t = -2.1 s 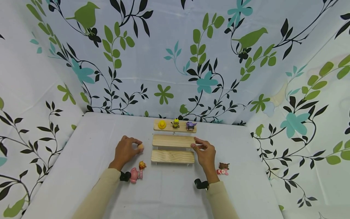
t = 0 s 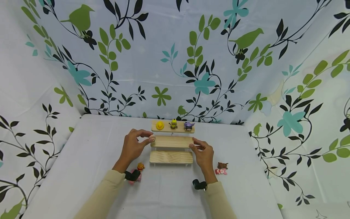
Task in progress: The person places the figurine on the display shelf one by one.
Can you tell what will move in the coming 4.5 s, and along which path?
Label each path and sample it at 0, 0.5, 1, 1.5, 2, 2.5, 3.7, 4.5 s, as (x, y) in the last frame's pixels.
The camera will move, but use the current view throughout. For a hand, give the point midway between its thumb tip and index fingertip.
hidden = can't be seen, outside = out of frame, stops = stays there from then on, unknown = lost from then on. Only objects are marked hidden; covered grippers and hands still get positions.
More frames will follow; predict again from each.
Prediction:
beige figurine: (152, 139) (159, 139) (157, 141) stops
left hand: (151, 136) (158, 137) (156, 139) (153, 138) (136, 140) (123, 148) (123, 159) (129, 157)

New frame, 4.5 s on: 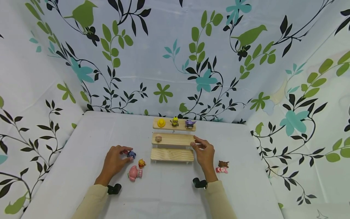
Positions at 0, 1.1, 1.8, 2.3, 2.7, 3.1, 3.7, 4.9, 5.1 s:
blue figurine: (131, 155) (133, 150) (137, 142) (145, 141) (157, 139) (167, 137) (174, 138) stops
left hand: (130, 154) (130, 150) (135, 142) (144, 141) (155, 138) (165, 136) (173, 137) (162, 134) (158, 134)

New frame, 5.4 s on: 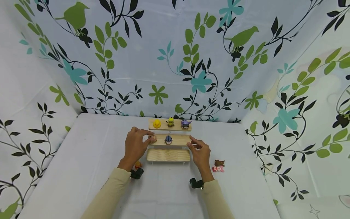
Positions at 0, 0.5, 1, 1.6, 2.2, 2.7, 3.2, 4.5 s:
left hand: (151, 136) (152, 137) (154, 137) (153, 137) (154, 137) (154, 136) (145, 139) (136, 163)

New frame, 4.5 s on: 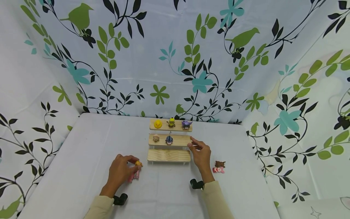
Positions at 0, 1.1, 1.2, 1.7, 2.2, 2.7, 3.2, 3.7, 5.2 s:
orange and red bear figurine: (138, 164) (144, 145) (147, 144) (162, 138) (174, 137) (182, 138) stops
yellow-green figurine: (171, 123) (171, 123) (171, 123) (171, 123) (171, 123) (171, 123) (172, 121) hidden (176, 118)
left hand: (137, 163) (142, 145) (144, 143) (161, 138) (173, 136) (180, 137) (183, 137) (183, 136) (149, 124)

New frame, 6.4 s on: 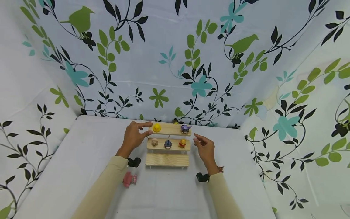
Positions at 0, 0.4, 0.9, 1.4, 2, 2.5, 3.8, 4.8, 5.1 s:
yellow-green figurine: (176, 122) (176, 122) (176, 122) (176, 123) (181, 119) (188, 114) (178, 120) (171, 126) (170, 126)
right hand: (191, 136) (187, 125) (176, 122) (171, 123) (179, 118) (186, 112) (173, 120) (165, 124) (164, 126)

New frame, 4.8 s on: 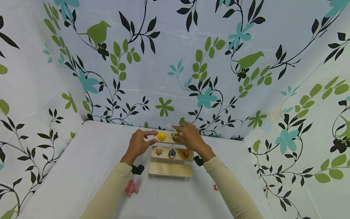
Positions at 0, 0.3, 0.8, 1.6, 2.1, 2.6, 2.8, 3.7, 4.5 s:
dark brown figurine: (220, 181) (220, 181) (220, 181) (220, 181) (220, 181) (220, 181) (220, 181) (220, 180) (221, 173)
right hand: (170, 133) (170, 134) (171, 134) (186, 131) (206, 144) (217, 162) (218, 168) (218, 177) (219, 172)

